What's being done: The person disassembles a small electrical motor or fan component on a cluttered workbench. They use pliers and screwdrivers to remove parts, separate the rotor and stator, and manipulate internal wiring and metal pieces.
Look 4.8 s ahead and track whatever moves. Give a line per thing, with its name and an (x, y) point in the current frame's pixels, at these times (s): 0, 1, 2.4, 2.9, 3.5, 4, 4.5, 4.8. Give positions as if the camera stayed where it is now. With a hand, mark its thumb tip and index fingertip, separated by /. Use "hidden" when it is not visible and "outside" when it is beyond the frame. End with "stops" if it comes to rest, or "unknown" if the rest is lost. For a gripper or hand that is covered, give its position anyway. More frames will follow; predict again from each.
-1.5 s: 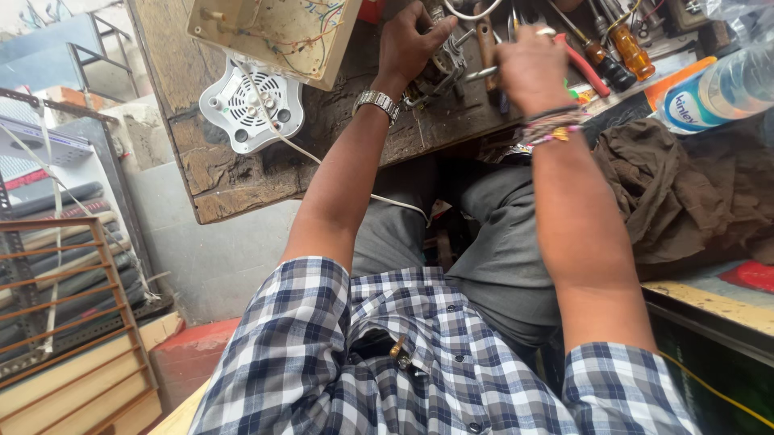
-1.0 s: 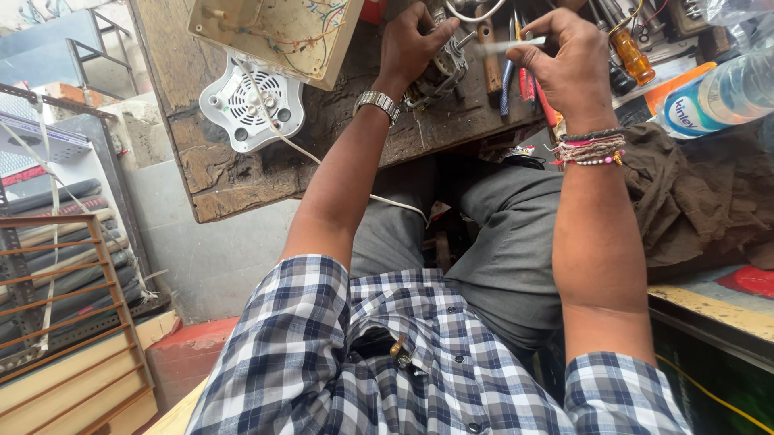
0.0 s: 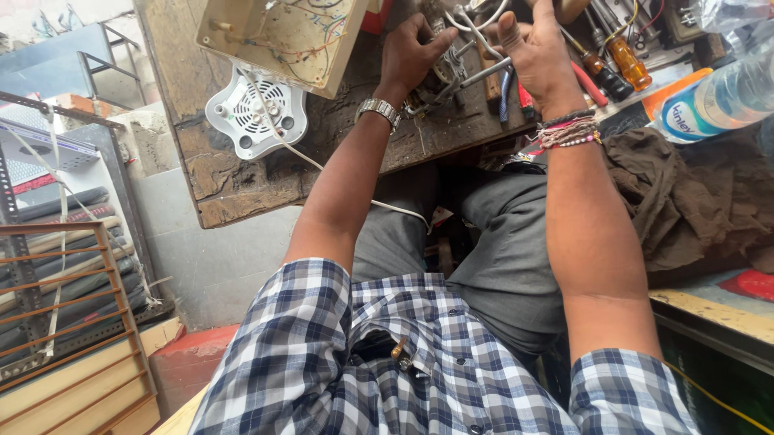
metal T-handle socket wrench: (493, 68) (494, 56) (490, 65) (487, 69) (487, 78) (491, 74) (540, 58) (526, 62)
right hand: (502, 25)/outside (509, 24)/(527, 35) (503, 45)/(504, 38) (502, 51)/(504, 46) (499, 56)/(504, 59) (512, 56)/(512, 48) (567, 29)/(567, 39) (541, 47)/(557, 45)

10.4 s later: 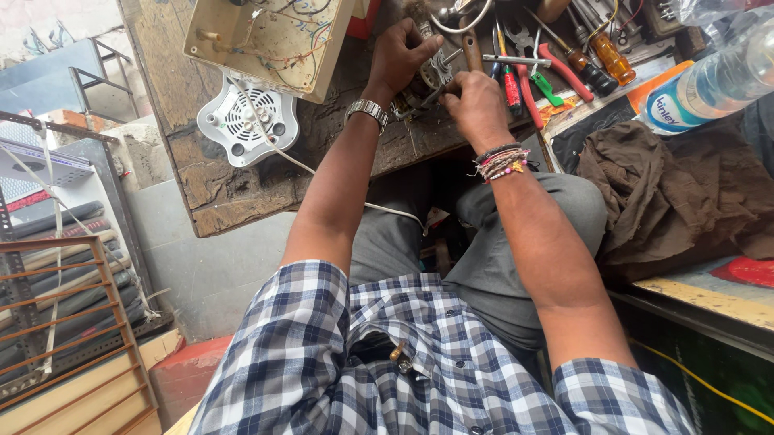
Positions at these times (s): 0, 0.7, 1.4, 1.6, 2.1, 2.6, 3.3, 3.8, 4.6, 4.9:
small electric motor: (427, 77) (426, 79) (427, 80) (429, 79) (429, 81) (427, 81) (441, 87) (447, 90) (449, 97) (443, 102)
cast metal motor end bracket: (440, 71) (440, 73) (440, 75) (443, 74) (442, 75) (439, 75) (449, 88) (452, 93) (453, 101) (448, 104)
left hand: (440, 40)/(415, 50) (439, 42)/(415, 52) (439, 40)/(416, 52) (441, 39)/(415, 51) (440, 41)/(414, 52) (439, 40)/(415, 51) (464, 94)/(444, 56) (462, 105)/(451, 41) (465, 110)/(457, 46) (466, 124)/(428, 78)
right hand: (444, 98)/(451, 92) (443, 101)/(454, 94) (472, 76)/(476, 75) (489, 52)/(488, 57) (514, 27)/(504, 38) (472, 86)/(469, 94) (474, 54)/(477, 54) (451, 87)/(462, 87) (455, 89)/(460, 84) (456, 96)/(464, 93)

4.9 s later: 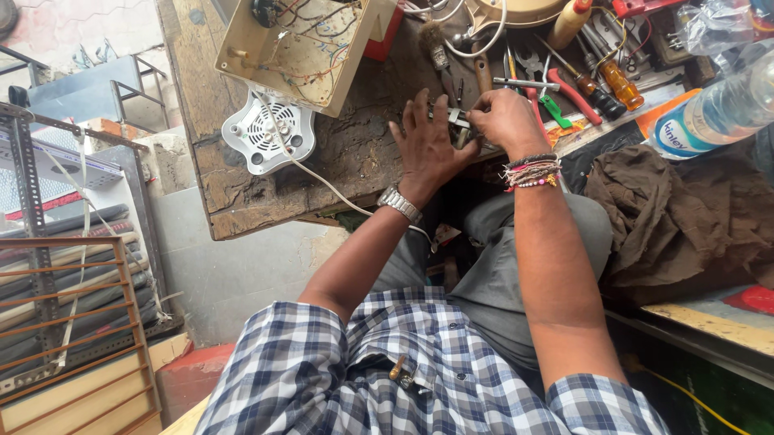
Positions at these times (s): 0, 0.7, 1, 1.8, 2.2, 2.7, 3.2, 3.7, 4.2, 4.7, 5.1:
metal T-handle socket wrench: (533, 83) (522, 78) (512, 75) (455, 143) (452, 101) (435, 87) (430, 78) (444, 83) (442, 74) stops
small electric motor: (455, 121) (428, 93) (429, 94) (427, 87) (422, 84) (412, 73) stops
cast metal motor end bracket: (460, 123) (434, 101) (434, 101) (434, 92) (428, 90) (420, 78) stops
left hand: (476, 143)/(441, 98) (441, 118)/(432, 65) (441, 119)/(432, 70) (437, 114)/(429, 67) (436, 109)/(425, 66) (430, 90)/(413, 53) stops
right hand: (467, 115)/(475, 114) (523, 87)/(526, 70) (510, 86)/(517, 70) (443, 113)/(445, 109) (441, 103)/(446, 85) (452, 100)/(452, 70) (453, 80)/(469, 49) (458, 86)/(461, 65) (455, 78)/(469, 72) (454, 86)/(464, 71) (452, 87)/(462, 74)

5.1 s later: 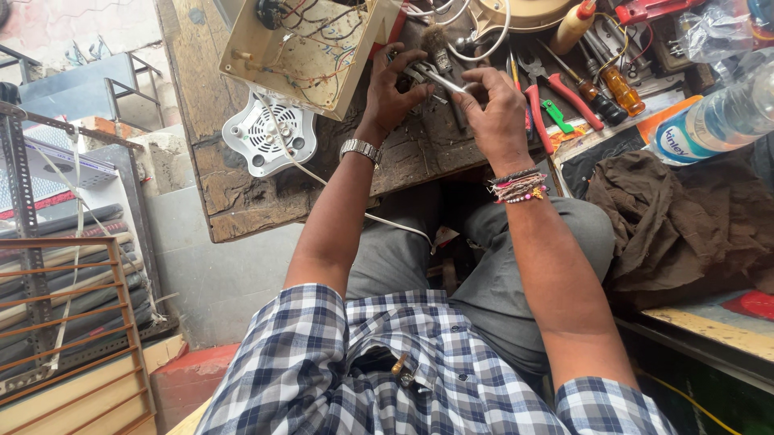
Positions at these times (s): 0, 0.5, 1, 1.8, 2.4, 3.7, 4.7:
metal T-handle socket wrench: (447, 83) (462, 85) (455, 81) (487, 72) (553, 82) (571, 80) (571, 80)
small electric motor: (412, 74) (414, 74) (412, 73) (415, 76) (425, 86) (425, 87) (429, 92)
cast metal motor end bracket: (421, 79) (421, 79) (420, 78) (423, 79) (432, 93) (432, 91) (436, 99)
left hand: (431, 89)/(421, 56) (433, 89)/(422, 56) (429, 89)/(419, 55) (431, 90)/(417, 55) (441, 110)/(415, 61) (442, 106)/(423, 63) (444, 116)/(425, 70)
right hand: (455, 91)/(466, 79) (460, 93)/(465, 85) (461, 88)/(470, 86) (508, 72)/(513, 68) (564, 74)/(570, 65) (440, 96)/(447, 92) (496, 93)/(502, 91)

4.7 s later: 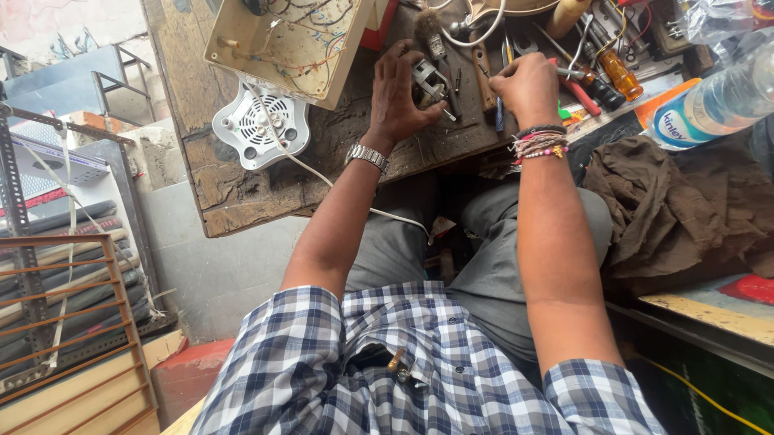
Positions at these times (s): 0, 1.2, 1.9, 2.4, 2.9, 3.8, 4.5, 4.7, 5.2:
cast metal motor end bracket: (432, 87) (430, 84) (452, 87) (495, 69) (518, 60) (513, 68) (502, 78) stops
left hand: (440, 104)/(419, 56) (408, 59)/(415, 48) (400, 49)/(411, 43) (394, 48)/(405, 40) (395, 49)/(406, 40) (396, 48)/(407, 40) (395, 49)/(405, 40) (393, 48)/(405, 40) (407, 59)/(411, 46)
right hand: (492, 80)/(499, 77) (416, 108)/(441, 82) (439, 108)/(464, 96) (500, 81)/(505, 46) (521, 81)/(526, 34) (521, 61)/(522, 52) (517, 71)/(534, 59) (524, 36)/(536, 31) (405, 114)/(435, 61)

